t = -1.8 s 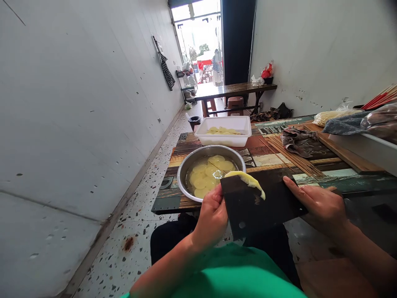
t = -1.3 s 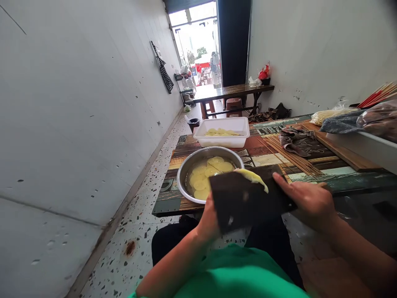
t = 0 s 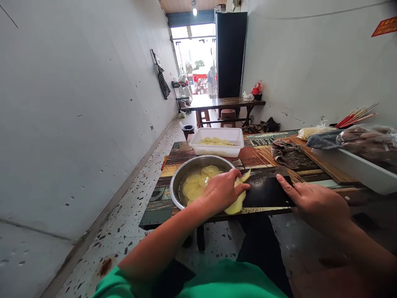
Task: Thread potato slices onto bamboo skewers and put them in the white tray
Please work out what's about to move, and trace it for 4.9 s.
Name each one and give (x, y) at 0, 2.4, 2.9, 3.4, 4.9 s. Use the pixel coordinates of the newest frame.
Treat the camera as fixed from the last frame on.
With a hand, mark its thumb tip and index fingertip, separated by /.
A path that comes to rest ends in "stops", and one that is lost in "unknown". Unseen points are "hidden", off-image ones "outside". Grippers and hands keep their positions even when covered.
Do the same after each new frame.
black cleaver: (267, 188) hidden hidden hidden (296, 162)
large potato slice: (236, 201) hidden hidden (145, 174) (201, 175)
bamboo skewer: hidden (227, 173) (227, 173) (226, 167) (219, 197)

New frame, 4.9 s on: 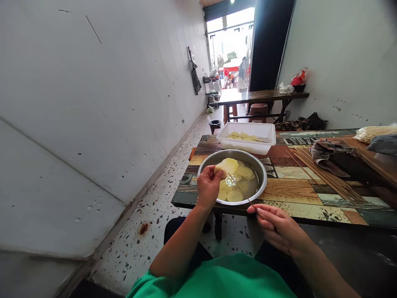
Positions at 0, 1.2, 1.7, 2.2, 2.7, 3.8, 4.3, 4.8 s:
large potato slice: (227, 167) (244, 173) (245, 173) (248, 179) (252, 178) (243, 178) (247, 178) (253, 184)
bamboo skewer: (243, 193) (251, 188) (255, 188) (257, 198) (262, 193) (260, 200) (262, 203) (260, 198)
left hand: (224, 171)/(220, 169) (240, 171)/(234, 171) (242, 172)/(235, 173) (247, 175)/(237, 176) (247, 177)/(241, 176) (243, 177)/(235, 178) (245, 177)/(237, 178) (250, 182)/(241, 184)
right hand: (255, 208)/(246, 212) (255, 194)/(245, 190) (259, 201)/(251, 192) (259, 205)/(251, 202) (261, 201)/(251, 197) (259, 210)/(253, 211) (266, 214)/(261, 220) (266, 207)/(258, 212)

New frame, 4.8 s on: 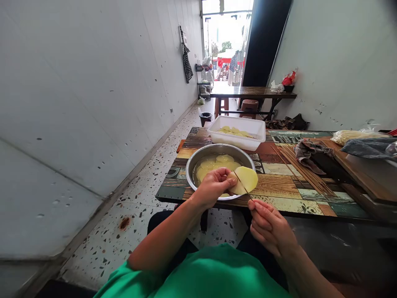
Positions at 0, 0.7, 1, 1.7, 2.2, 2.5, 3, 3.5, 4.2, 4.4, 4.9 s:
large potato slice: (244, 180) (243, 181) (246, 184) (248, 187) (251, 187) (250, 186) (246, 184) (246, 180) (247, 180) (246, 180) (244, 200)
bamboo skewer: (247, 193) (247, 195) (248, 195) (251, 199) (255, 199) (254, 199) (251, 197) (249, 193) (249, 191) (248, 190) (251, 208)
left hand: (242, 179)/(232, 180) (242, 175)/(233, 179) (244, 178)/(235, 181) (245, 182)/(239, 184) (247, 182)/(246, 183) (246, 182)/(243, 184) (242, 180)/(235, 180) (238, 177)/(233, 177) (240, 176)/(236, 175) (238, 173)/(239, 175) (249, 191)/(243, 195)
right hand: (255, 203)/(247, 208) (252, 201)/(240, 199) (252, 210)/(245, 198) (255, 209)/(243, 202) (259, 208)/(251, 208) (256, 205)/(251, 212) (255, 203)/(249, 209) (252, 200)/(246, 206) (249, 194)/(242, 201) (251, 195)/(244, 203) (256, 215)/(253, 225)

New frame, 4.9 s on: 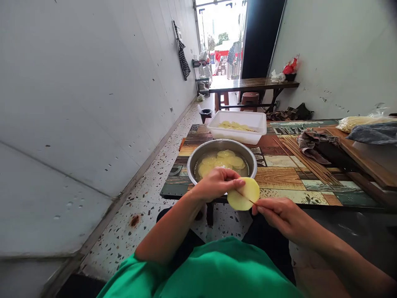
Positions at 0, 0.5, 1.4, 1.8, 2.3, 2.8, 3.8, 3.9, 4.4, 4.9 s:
large potato slice: (244, 194) (207, 162) (228, 172) (232, 174) (238, 180) (236, 176) (238, 182) (239, 182) stops
bamboo skewer: (252, 202) (291, 184) (242, 191) (246, 191) (249, 195) (247, 190) (249, 198) (250, 200) (248, 195) (248, 191)
left hand: (248, 185)/(243, 190) (216, 158)/(215, 158) (229, 170)/(228, 171) (233, 170)/(231, 170) (238, 175)/(238, 176) (238, 173)/(238, 173) (236, 174)/(232, 174) (236, 174)/(233, 174) (237, 175)/(235, 177) (237, 172)/(234, 173)
right hand: (257, 208)/(254, 219) (290, 199)/(280, 202) (246, 198)/(243, 208) (248, 197)/(244, 204) (255, 205)/(248, 205) (249, 194)/(247, 205) (253, 210)/(247, 212) (253, 210)/(247, 215) (252, 207)/(245, 206) (258, 210)/(249, 199)

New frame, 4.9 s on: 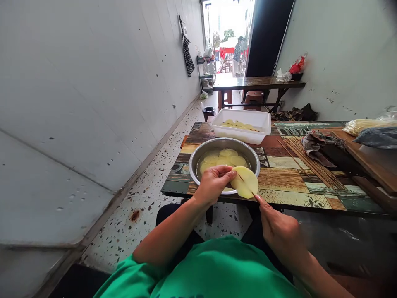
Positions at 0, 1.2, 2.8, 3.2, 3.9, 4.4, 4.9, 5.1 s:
large potato slice: (245, 182) (239, 177) (262, 175) (275, 175) (261, 187) (260, 186) (267, 186) (262, 187)
bamboo skewer: (251, 190) (249, 198) (260, 173) (276, 175) (259, 185) (256, 180) (265, 181) (258, 181)
left hand: (241, 171)/(237, 172) (239, 171)/(232, 174) (233, 162)/(234, 166) (225, 165)/(225, 159) (229, 154)/(226, 153) (222, 150)/(221, 152) (235, 158)/(237, 159) (230, 149)/(232, 152)
right hand: (261, 210)/(252, 199) (259, 219)/(251, 224) (269, 193)/(265, 201) (280, 191)/(275, 197) (270, 202)/(266, 209) (268, 201)/(264, 207) (274, 202)/(268, 208) (269, 203)/(264, 210)

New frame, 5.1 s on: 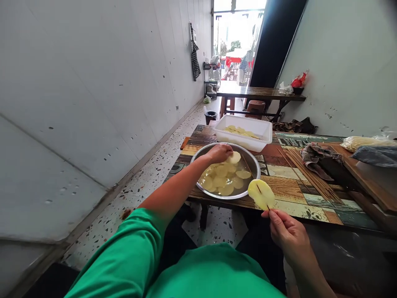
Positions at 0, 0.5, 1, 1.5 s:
large potato slice: (262, 195) (254, 196) stops
bamboo skewer: (258, 188) (250, 188) stops
left hand: (232, 154)/(233, 157) (229, 149)/(228, 150) (231, 150)/(231, 150) (233, 150)/(233, 150)

